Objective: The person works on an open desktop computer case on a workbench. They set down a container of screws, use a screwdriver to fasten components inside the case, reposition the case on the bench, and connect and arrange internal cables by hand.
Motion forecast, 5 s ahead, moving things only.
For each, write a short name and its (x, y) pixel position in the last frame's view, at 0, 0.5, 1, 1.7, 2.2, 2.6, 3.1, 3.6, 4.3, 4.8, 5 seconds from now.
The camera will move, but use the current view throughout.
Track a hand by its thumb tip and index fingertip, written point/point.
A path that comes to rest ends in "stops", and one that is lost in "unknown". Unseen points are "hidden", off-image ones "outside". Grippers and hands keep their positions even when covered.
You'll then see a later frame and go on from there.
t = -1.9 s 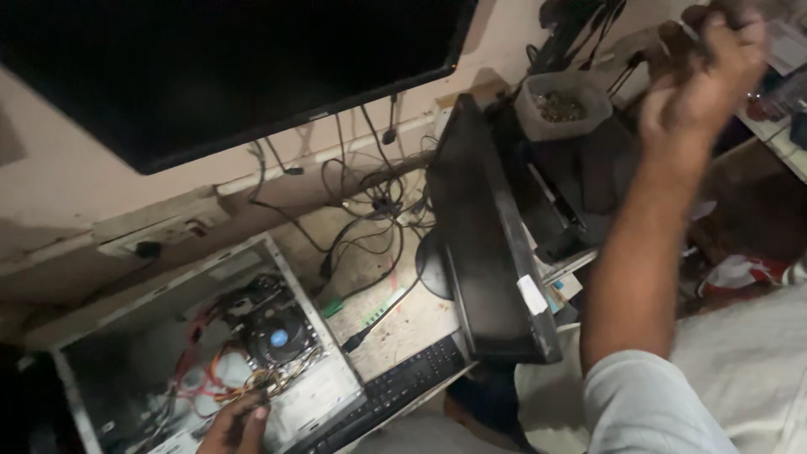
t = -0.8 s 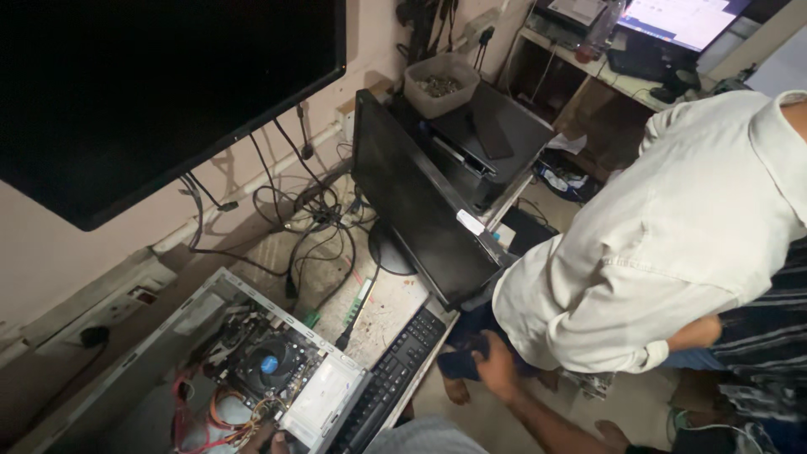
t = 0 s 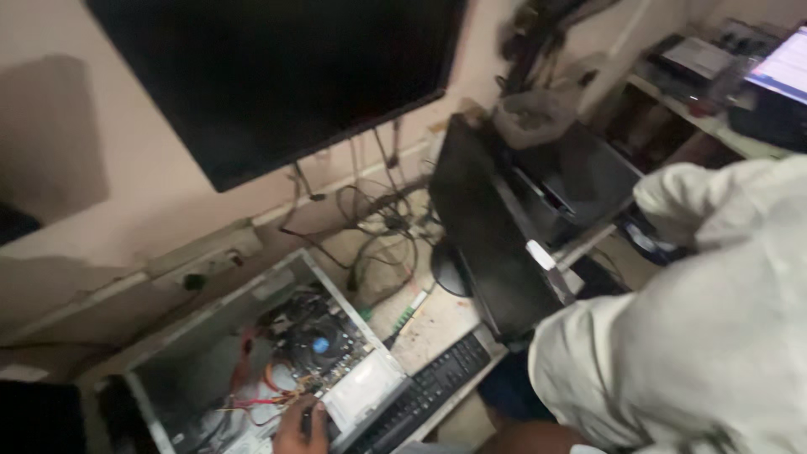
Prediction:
right hand: (423, 417)/(414, 400) (391, 404)/(389, 398) (389, 356)/(396, 363) (411, 325)/(409, 323) (413, 324)/(411, 311) (415, 334)/(413, 319) (406, 339)/(408, 320) (408, 335)/(407, 327) (452, 298)/(452, 295) unknown

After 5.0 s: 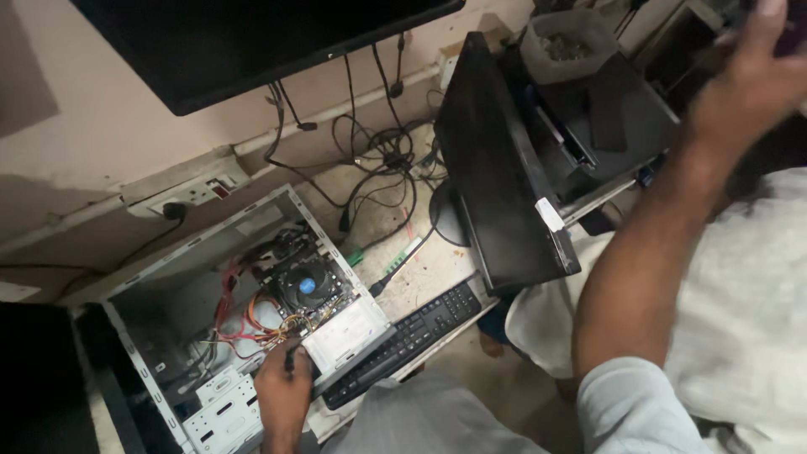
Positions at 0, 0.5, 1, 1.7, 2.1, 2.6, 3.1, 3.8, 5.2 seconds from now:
left hand: (299, 351)/(294, 341) (299, 351)/(295, 342) (299, 350)/(295, 341) (301, 348)/(296, 339) (300, 348)/(295, 340) (301, 347)/(298, 339) (306, 309)/(307, 296) (291, 265)/(290, 248) (229, 242)/(229, 221)
right hand: (771, 15)/(784, 6) (507, 232)/(503, 225) (415, 264)/(418, 263) (392, 290)/(383, 284) (380, 290)/(378, 287) (391, 285)/(384, 275) (338, 293)/(314, 280) (327, 290)/(316, 287) (271, 270)/(269, 260)

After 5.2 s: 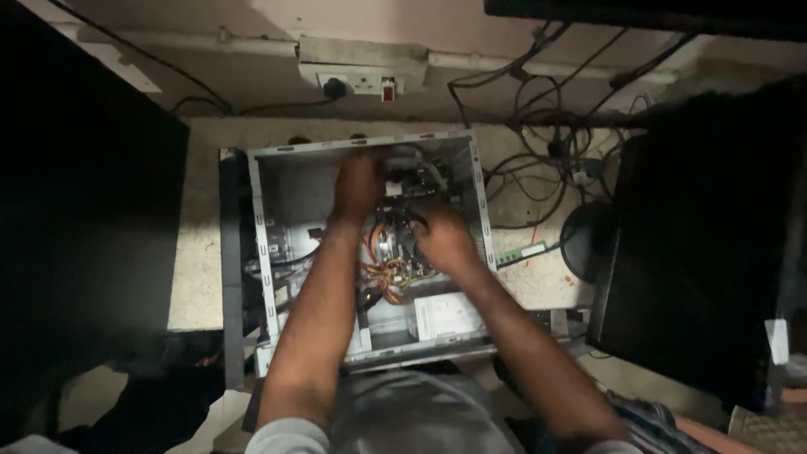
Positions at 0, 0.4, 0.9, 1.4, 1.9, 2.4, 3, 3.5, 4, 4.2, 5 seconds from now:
left hand: (383, 166)/(395, 145) (386, 166)/(392, 154) (390, 166)/(395, 147) (384, 166)/(391, 149) (384, 167)/(392, 154) (385, 167)/(393, 154) (386, 166)/(393, 153) (392, 168)/(400, 149) (400, 158)/(401, 146) (399, 163)/(402, 147) (400, 169)/(386, 163)
right hand: (413, 220)/(413, 208) (426, 150)/(430, 136) (442, 153)/(435, 145) (430, 157)/(431, 144) (430, 157)/(434, 152) (431, 160)/(434, 149) (431, 158)/(430, 151) (435, 152)/(432, 146) (441, 156)/(435, 143) (432, 162)/(432, 144) (424, 268)/(420, 261)

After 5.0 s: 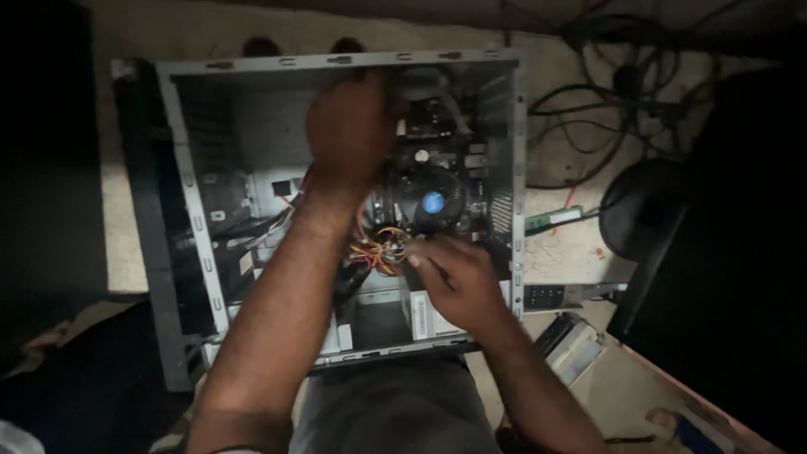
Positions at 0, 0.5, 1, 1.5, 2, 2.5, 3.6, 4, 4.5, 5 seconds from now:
blue and red screwdriver: hidden hidden hidden outside (604, 372) hidden (566, 360) (521, 373) (489, 403) outside
red SATA cables: (306, 183) (305, 185) (314, 179) (316, 181) (325, 171) stops
left hand: (400, 104)/(381, 92) (400, 116)/(400, 83) (406, 155)/(414, 133) (412, 154)/(425, 126) (466, 298)/(460, 277) (444, 352)/(440, 338) (519, 398)/(525, 389) (469, 405)/(475, 397) (354, 340)/(360, 337) (330, 433)/(308, 432)
right hand: (422, 262)/(418, 252) (522, 387)/(525, 382) outside outside (599, 361)/(589, 342) (542, 295)/(541, 281) (527, 375)/(535, 354) (492, 388)/(492, 356) outside/(499, 374) outside/(501, 446)

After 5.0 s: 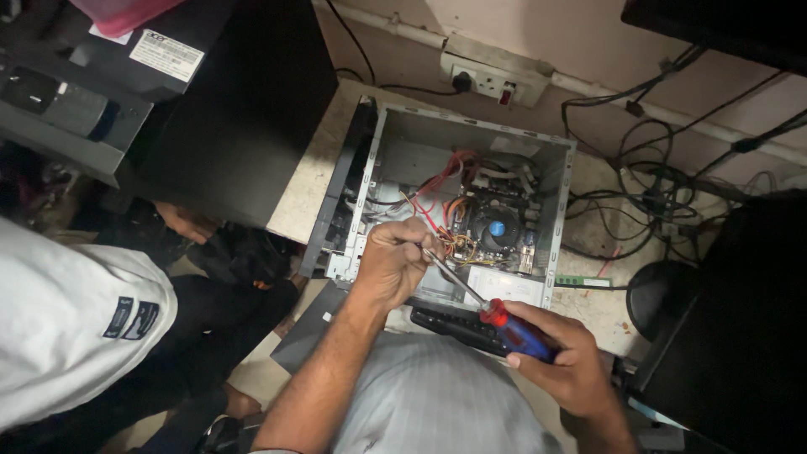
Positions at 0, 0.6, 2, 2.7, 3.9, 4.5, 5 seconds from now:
blue and red screwdriver: (494, 313) (507, 329) (532, 279) (521, 278) (485, 268) (446, 245) (429, 233)
left hand: (421, 252)/(415, 238) (433, 277)/(420, 264) (380, 262)/(375, 246) (332, 231)/(326, 215) (316, 247)/(336, 237) (347, 241)/(362, 232) (349, 248)/(368, 235)
right hand: (511, 359)/(507, 307) (529, 377)/(522, 321) (572, 293)/(562, 282) (559, 290)/(555, 283) (522, 278)/(520, 269) (490, 254)/(485, 248) (469, 237)/(467, 232)

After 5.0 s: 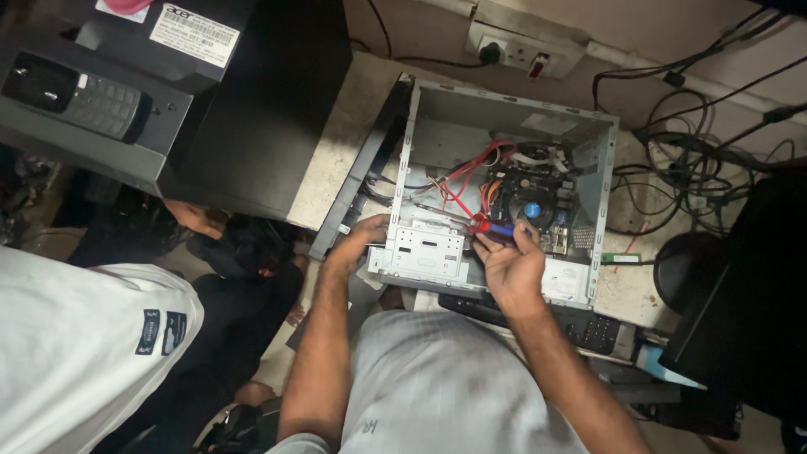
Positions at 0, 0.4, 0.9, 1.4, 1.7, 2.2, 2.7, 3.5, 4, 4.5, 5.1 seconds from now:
blue and red screwdriver: (477, 222) (474, 225) (478, 224) (472, 227) (472, 229) (471, 230) (469, 234) (470, 233) (469, 232) (466, 235) (464, 237)
right hand: (520, 226)/(517, 220) (518, 225)/(517, 219) (521, 222)/(519, 215) (519, 221)/(517, 215) (518, 223)/(517, 216) (513, 226)/(512, 220) (512, 232)/(518, 225) (515, 234)/(520, 225) (513, 236)/(518, 229) stops

